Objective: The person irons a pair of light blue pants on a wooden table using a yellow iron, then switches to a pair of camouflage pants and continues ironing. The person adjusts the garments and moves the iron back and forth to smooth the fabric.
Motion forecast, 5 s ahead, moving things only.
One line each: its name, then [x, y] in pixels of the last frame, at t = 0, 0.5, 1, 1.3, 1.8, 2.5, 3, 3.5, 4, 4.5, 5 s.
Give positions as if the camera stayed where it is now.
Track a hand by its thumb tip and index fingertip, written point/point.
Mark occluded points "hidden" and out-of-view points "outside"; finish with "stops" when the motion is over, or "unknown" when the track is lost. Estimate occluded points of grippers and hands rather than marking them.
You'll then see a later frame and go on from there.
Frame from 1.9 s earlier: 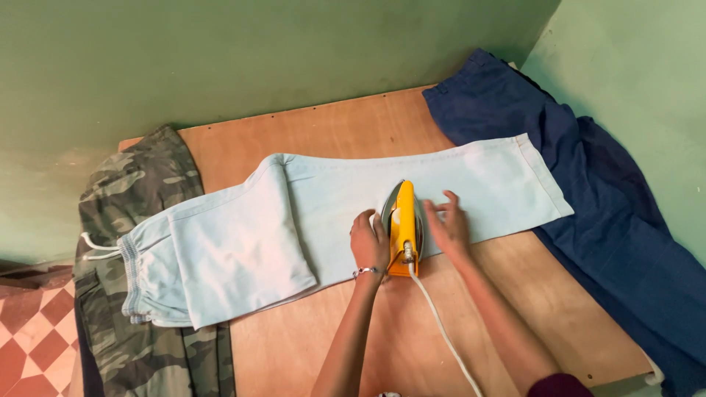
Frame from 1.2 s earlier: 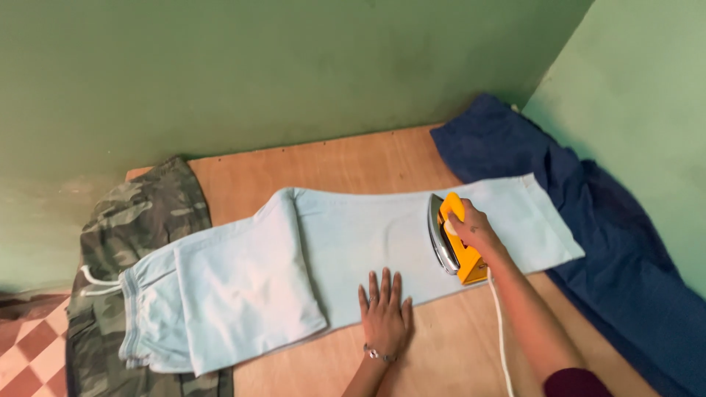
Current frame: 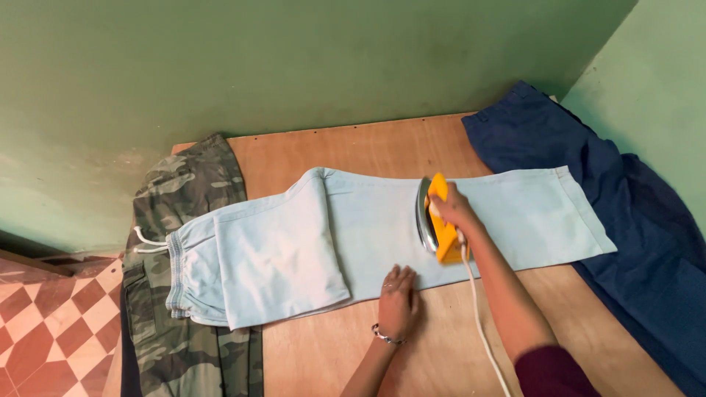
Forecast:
yellow iron: [440, 218] [426, 221] [420, 244] [415, 219] [410, 231] [397, 246] [391, 230] [369, 213] [358, 215] [367, 224] [369, 217]
left hand: [410, 292]/[413, 273] [401, 283]/[394, 258] [397, 286]/[388, 261] [393, 287]/[385, 259] [394, 286]/[374, 263] [393, 284]/[378, 265] [394, 285]/[380, 265] [396, 288]/[380, 268] [396, 288]/[380, 266] [393, 286]/[380, 266] [383, 286]/[372, 265]
right hand: [431, 195]/[442, 189] [418, 197]/[429, 188] [408, 220]/[417, 207] [403, 191]/[414, 183] [398, 208]/[407, 199] [383, 232]/[378, 219] [370, 216]/[374, 207] [352, 189]/[361, 186] [339, 192]/[351, 180] [348, 202]/[358, 192] [351, 197]/[360, 187]

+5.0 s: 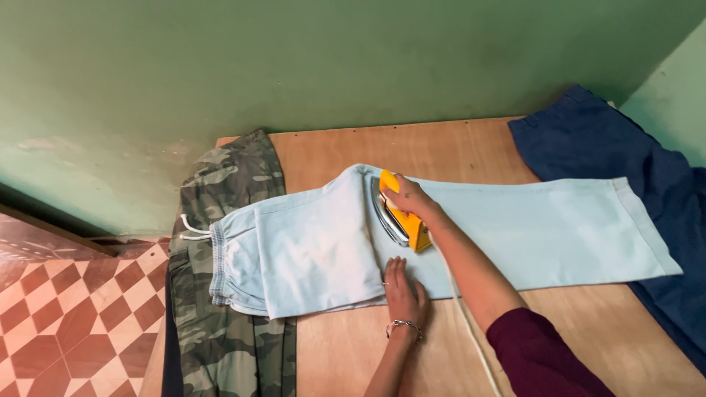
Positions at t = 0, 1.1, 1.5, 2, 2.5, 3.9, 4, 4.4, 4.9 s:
yellow iron: [399, 212] [444, 276] [420, 269] [405, 245] [366, 244] [349, 264] [344, 260] [324, 265] [306, 240]
light blue pants: [413, 245] [413, 245] [413, 245] [390, 239] [384, 234] [381, 232] [378, 231] [362, 232] [354, 229]
left hand: [412, 281]/[401, 260] [394, 276]/[392, 267] [380, 293]/[354, 271] [299, 226]/[294, 216] [285, 209]/[281, 198] [263, 266]/[263, 245] [256, 250]/[260, 229] [239, 211]/[251, 192] [242, 204]/[246, 193]
right hand: [382, 190]/[391, 180] [434, 281]/[413, 263] [413, 256]/[415, 238] [393, 228]/[395, 206] [351, 235]/[350, 213] [336, 259]/[336, 241] [329, 254]/[326, 232] [308, 261]/[304, 238] [289, 230]/[288, 209]

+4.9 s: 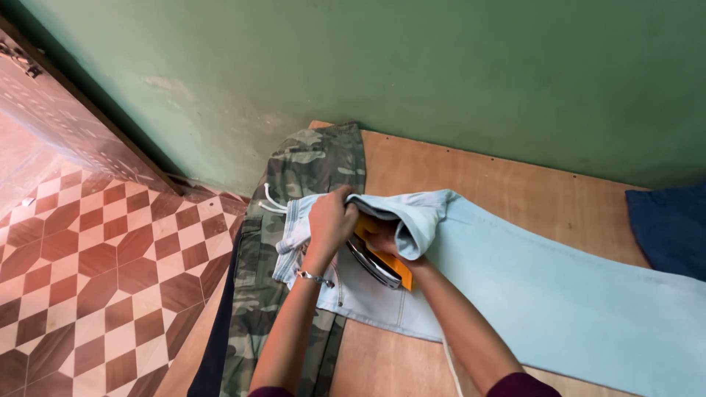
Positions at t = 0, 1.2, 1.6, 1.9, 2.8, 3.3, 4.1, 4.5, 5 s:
yellow iron: [378, 254] [431, 323] [527, 337] [501, 295] [488, 295] [504, 307] [494, 306] [368, 306] [291, 323]
light blue pants: [463, 273] [483, 272] [499, 282] stops
left hand: [349, 204]/[355, 194] [345, 278]/[358, 258] [438, 330]/[435, 285] [501, 341]/[481, 303] [472, 324]/[465, 303] [527, 281]/[505, 263] [519, 288]/[504, 266] [338, 296]/[336, 279] [256, 331]/[265, 321]
right hand: [366, 238]/[371, 216] [412, 316]/[413, 296] [516, 316]/[519, 296] [495, 277]/[501, 263] [509, 269]/[490, 268] [554, 324]/[581, 305] [560, 310]/[576, 295] [439, 299]/[444, 278] [334, 294]/[329, 280]

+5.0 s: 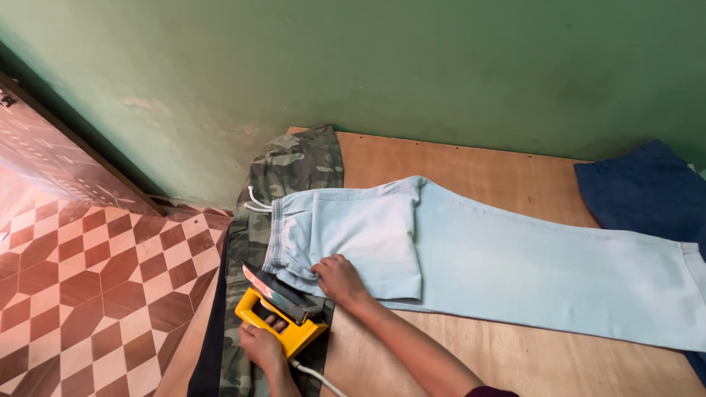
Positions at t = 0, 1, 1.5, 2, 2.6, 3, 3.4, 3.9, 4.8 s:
light blue pants: [458, 254] [458, 250] [465, 255] [469, 251] [483, 259] [482, 262] [513, 267] outside [612, 214]
left hand: [247, 322]/[256, 313] [284, 230]/[275, 220] [363, 289]/[359, 264] [351, 294]/[354, 268] [342, 297]/[342, 284] [349, 295]/[319, 295] [321, 251]/[313, 238] [362, 233]/[370, 228] [607, 182]/[579, 166]
right hand: [317, 279]/[311, 268] [515, 242]/[524, 229] [444, 291]/[455, 270] [683, 277]/[675, 272] [665, 334]/[657, 355] [682, 327]/[681, 341] outside outside outside

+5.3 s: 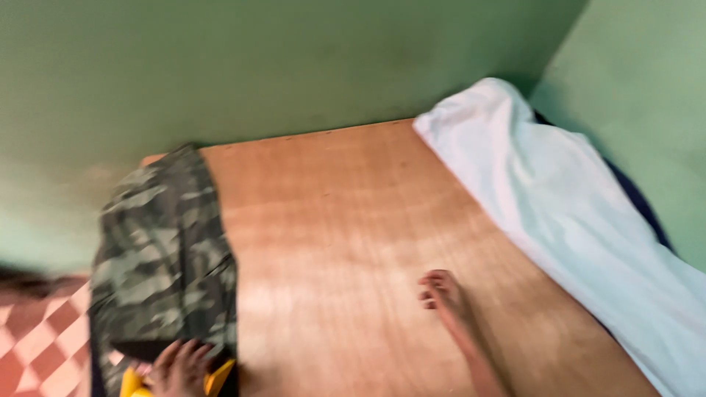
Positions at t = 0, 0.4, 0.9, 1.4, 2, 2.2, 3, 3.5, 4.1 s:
yellow iron: [174, 373] [173, 358] [153, 369] outside [146, 377] [150, 374] outside stops
camouflage pants: [163, 265] [163, 265] [157, 272] [194, 272] [406, 234] [419, 252] [311, 243] [289, 248] [320, 265]
left hand: [180, 347]/[173, 332] [161, 374]/[140, 390] [129, 380]/[118, 387] outside [125, 387]/outside [136, 381]/outside [268, 272]/[279, 263] [209, 257]/[225, 239] [119, 303]/[147, 274]
right hand: [428, 280]/[429, 276] [240, 306]/[247, 290] [186, 272]/[210, 261] [241, 252]/[225, 248] [394, 131]/[398, 111] [408, 110]/[421, 79] [358, 317]/[351, 301] [377, 261]/[317, 294] [496, 233]/[484, 218]

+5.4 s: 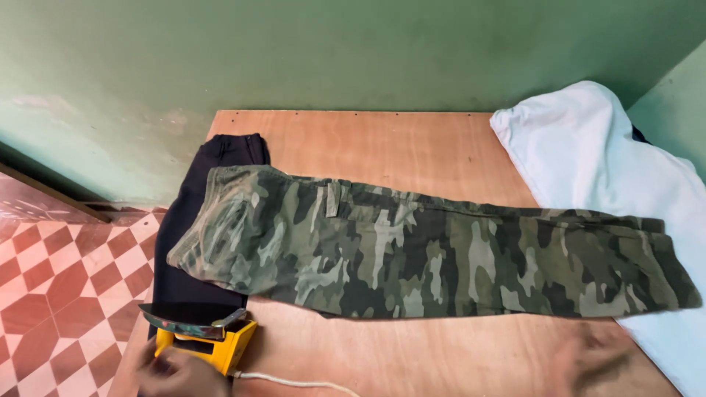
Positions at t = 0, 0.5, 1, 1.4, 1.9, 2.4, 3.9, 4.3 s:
yellow iron: [202, 337] [214, 316] [456, 257] [499, 245] [505, 241] [537, 248] [657, 229] [627, 262]
left hand: [183, 342]/[160, 345] [199, 318]/[193, 323] [464, 239]/[459, 219] [522, 245]/[521, 228] [522, 242]/[524, 223] [546, 238]/[540, 223] [688, 215]/[680, 211] [647, 262]/[645, 249]
right hand: [581, 330]/[629, 337] [487, 283]/[490, 273] [645, 231]/[654, 223] [662, 239]/[685, 238] [649, 229]/[680, 241] [692, 248]/[703, 245] [705, 265]/outside outside

